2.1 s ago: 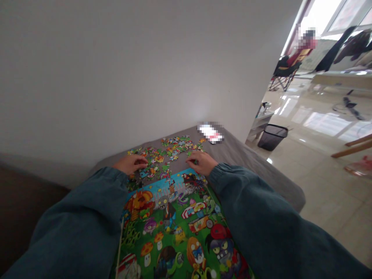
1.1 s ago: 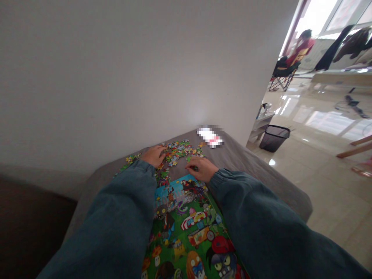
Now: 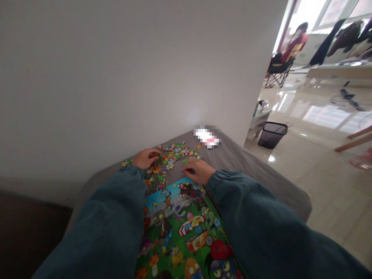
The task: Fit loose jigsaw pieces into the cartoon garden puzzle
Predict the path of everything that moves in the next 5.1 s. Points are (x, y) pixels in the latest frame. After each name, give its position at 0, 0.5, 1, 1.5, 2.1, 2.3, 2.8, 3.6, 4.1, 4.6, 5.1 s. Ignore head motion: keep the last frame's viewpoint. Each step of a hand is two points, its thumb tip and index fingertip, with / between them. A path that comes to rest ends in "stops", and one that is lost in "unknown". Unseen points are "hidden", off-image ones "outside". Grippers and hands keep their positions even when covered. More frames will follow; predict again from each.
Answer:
orange jigsaw piece: (198, 146) (198, 146) (198, 146) (198, 146) (198, 146) (198, 146) (198, 147) (110, 187) (133, 225) (132, 216) (130, 217)
left hand: (159, 157)/(160, 153) (161, 158)/(165, 159) (173, 151)/(176, 144) (178, 150)/(178, 150) (168, 160)/(171, 160) (177, 153)/(180, 152) (194, 150)/(199, 149) (108, 187)/(103, 182) (132, 232)/(137, 224) (132, 222)/(135, 207) (137, 219)/(136, 201)
right hand: (185, 172)/(182, 174) (191, 162)/(188, 162) (197, 158)/(193, 156) (196, 160)/(192, 158) (203, 153)/(198, 147) (209, 150)/(205, 139) (208, 149)/(203, 142) (206, 153)/(201, 150) (203, 157)/(199, 156) (202, 159)/(197, 158) (201, 159)/(196, 159)

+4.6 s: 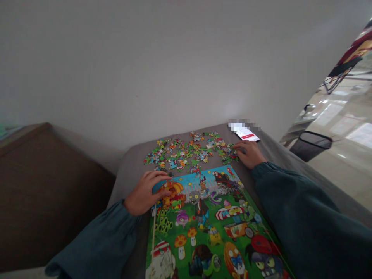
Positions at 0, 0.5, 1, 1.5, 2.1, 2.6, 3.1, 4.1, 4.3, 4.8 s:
purple and red jigsaw piece: hidden hidden hidden hidden hidden hidden hidden hidden (228, 152) (212, 159)
left hand: (171, 191)/(171, 179) (173, 190)/(171, 175) (172, 190)/(171, 173) (162, 165)/(160, 161) (162, 165)/(166, 164) (183, 169)/(182, 158) (182, 169)/(180, 165) (188, 166)/(188, 162) (192, 168)/(192, 164) (203, 171)/(201, 169)
right hand: (238, 150)/(232, 149) (237, 151)/(231, 150) (236, 151)/(230, 150) (235, 151)/(229, 151) (234, 152)/(228, 151) (233, 153)/(227, 152) (233, 152)/(226, 151) (232, 153)/(225, 153) (231, 153)/(225, 153) (217, 166)/(210, 156)

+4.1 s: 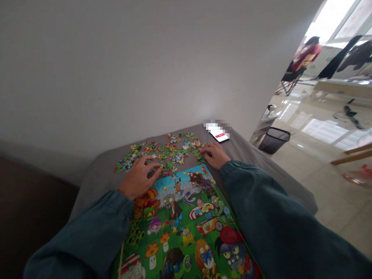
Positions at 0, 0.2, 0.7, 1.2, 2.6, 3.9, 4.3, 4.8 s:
purple and red jigsaw piece: hidden (202, 152) (183, 162) (219, 226) (246, 250) hidden hidden hidden
left hand: (162, 171)/(163, 167) (166, 172)/(168, 168) (174, 175)/(174, 173) (169, 184)/(172, 179) (169, 190)/(175, 186) (120, 171)/(118, 165) (132, 169)/(133, 163) (129, 151)/(131, 146)
right hand: (206, 154)/(200, 154) (205, 154)/(199, 154) (187, 169)/(182, 160) (226, 224)/(217, 221) outside/(246, 256) (199, 153)/(193, 149) (202, 156)/(195, 156) (201, 156)/(195, 157)

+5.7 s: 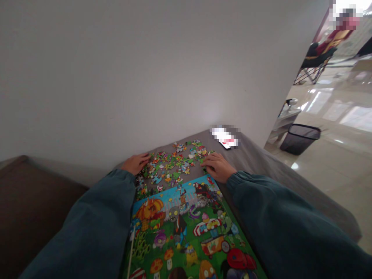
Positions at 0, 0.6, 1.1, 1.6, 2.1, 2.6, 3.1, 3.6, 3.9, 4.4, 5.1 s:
grey patterned jigsaw piece: hidden hidden (146, 161) (184, 204) (185, 200) (184, 199) (184, 201) hidden hidden hidden hidden
left hand: (149, 161)/(152, 156) (146, 166)/(150, 159) (150, 162)/(149, 160) (184, 200)/(182, 201) (174, 218)/(187, 203) (175, 215)/(185, 201) (172, 215)/(184, 202) (165, 207)/(173, 193) (156, 195)/(162, 186) (143, 189)/(148, 182) (134, 176)/(136, 175)
right hand: (207, 167)/(201, 168) (208, 167)/(201, 169) (207, 167)/(201, 168) (207, 167)/(201, 168) (207, 167)/(201, 168) (207, 167)/(201, 169) (207, 168)/(201, 169) (207, 167)/(200, 166) (184, 171)/(182, 167) (161, 170)/(159, 166) (161, 170)/(159, 169)

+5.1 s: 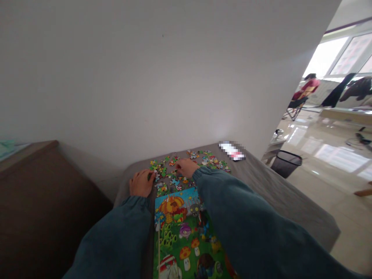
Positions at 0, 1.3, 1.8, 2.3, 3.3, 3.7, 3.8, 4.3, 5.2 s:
green and pink jigsaw piece: (177, 167) (203, 186) (208, 196) (204, 190) (204, 187) (208, 193) (207, 196) (199, 189) (186, 176)
red and white striped jigsaw piece: hidden (195, 188) (203, 197) (199, 192) (199, 188) (197, 195) (197, 195) (175, 176) (181, 184)
left hand: (155, 173)/(154, 173) (196, 191)/(195, 190) (201, 202)/(208, 206) (191, 185)/(193, 182) (172, 168)/(170, 163) (205, 200)/(203, 198) (202, 196)/(200, 198) (178, 177)/(174, 174) (185, 186)/(184, 180)
right hand: (180, 170)/(177, 170) (200, 190)/(202, 188) (202, 208)/(195, 201) (203, 196)/(197, 191) (204, 189)/(200, 189) (202, 200)/(196, 174) (202, 202)/(194, 180) (204, 184)/(199, 181) (188, 177)/(189, 174)

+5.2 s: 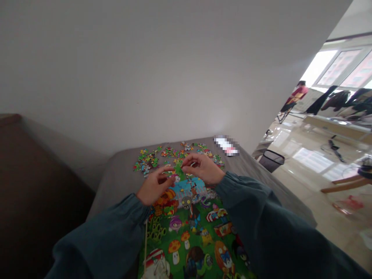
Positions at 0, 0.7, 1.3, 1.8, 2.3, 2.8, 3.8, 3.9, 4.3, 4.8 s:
green and pink jigsaw piece: (180, 167) (192, 181) outside outside outside outside hidden hidden hidden hidden
red and white striped jigsaw piece: (174, 176) (185, 186) (198, 197) (198, 201) outside hidden hidden hidden hidden hidden
left hand: (179, 178)/(176, 171) (192, 185)/(188, 180) (203, 201)/(198, 199) (202, 211)/(200, 206) outside outside (182, 192)/(177, 183) (177, 177)/(173, 172) (152, 174)/(152, 172) (153, 175)/(154, 174)
right hand: (183, 169)/(184, 166) (191, 189)/(187, 178) outside/(211, 278) outside outside outside unknown

